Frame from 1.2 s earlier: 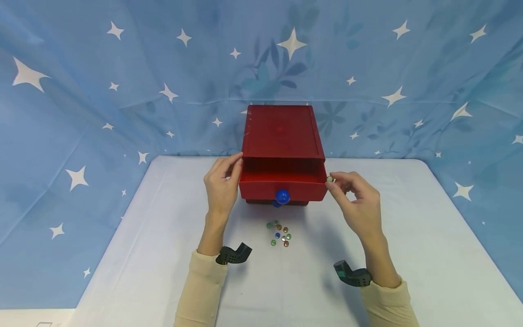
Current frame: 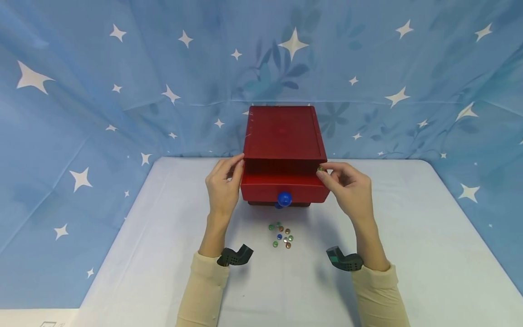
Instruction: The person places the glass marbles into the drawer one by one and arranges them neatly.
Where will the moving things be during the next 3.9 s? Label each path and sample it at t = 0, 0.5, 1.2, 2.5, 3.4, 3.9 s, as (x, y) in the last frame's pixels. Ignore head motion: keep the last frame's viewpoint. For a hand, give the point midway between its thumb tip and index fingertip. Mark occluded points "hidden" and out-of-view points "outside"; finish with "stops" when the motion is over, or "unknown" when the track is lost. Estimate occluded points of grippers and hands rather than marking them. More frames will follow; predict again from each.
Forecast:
right hand: (326, 171) (326, 170) (328, 170) (334, 176) (311, 203) (301, 215)

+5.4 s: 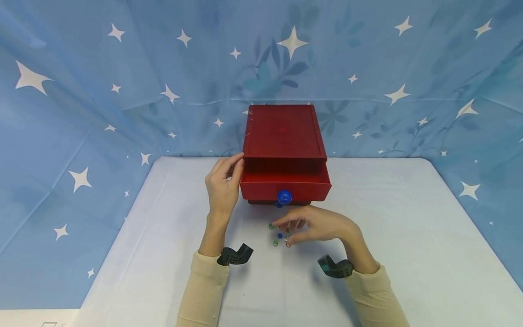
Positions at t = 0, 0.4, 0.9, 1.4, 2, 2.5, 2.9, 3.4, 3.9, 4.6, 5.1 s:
right hand: (285, 237) (286, 234) (287, 230) (288, 229) (292, 229) (292, 229) stops

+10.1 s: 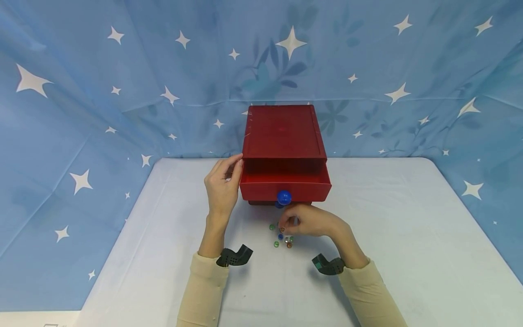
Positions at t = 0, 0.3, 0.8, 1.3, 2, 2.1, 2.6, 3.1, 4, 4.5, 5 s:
amber glass marble: (282, 230) (282, 230) (281, 231) (282, 231) (282, 232) (282, 232) (281, 234) (282, 234) (284, 233) (287, 230) (295, 209)
right hand: (287, 234) (287, 234) (286, 235) (287, 236) (287, 237) (287, 237) (286, 239) (286, 239) (288, 238) (293, 234) (299, 216)

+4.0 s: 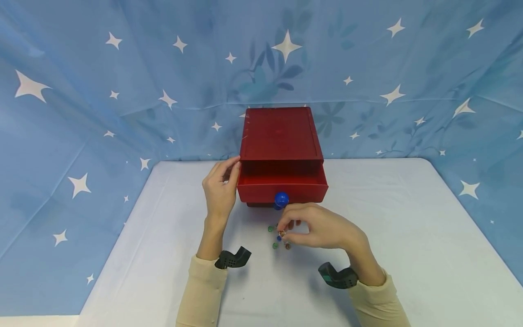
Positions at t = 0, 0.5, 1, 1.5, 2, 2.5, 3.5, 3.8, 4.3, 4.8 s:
amber glass marble: (281, 234) (284, 230) (292, 210) (297, 202) (307, 188) (312, 178) (313, 175) (313, 176) hidden hidden
right hand: (286, 239) (290, 234) (296, 217) (302, 208) (311, 192) (316, 181) stops

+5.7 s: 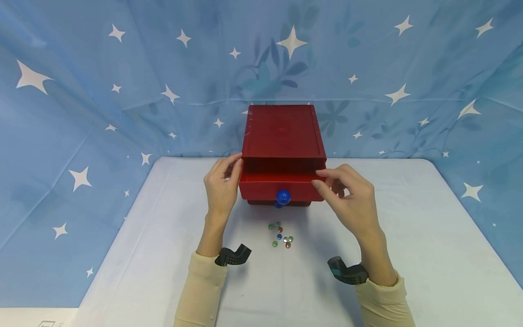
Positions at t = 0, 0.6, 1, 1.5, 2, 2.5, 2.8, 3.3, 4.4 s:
right hand: (320, 180) (318, 183) (313, 189) (303, 201) (295, 209) (288, 215) (284, 218) (280, 223) (268, 239)

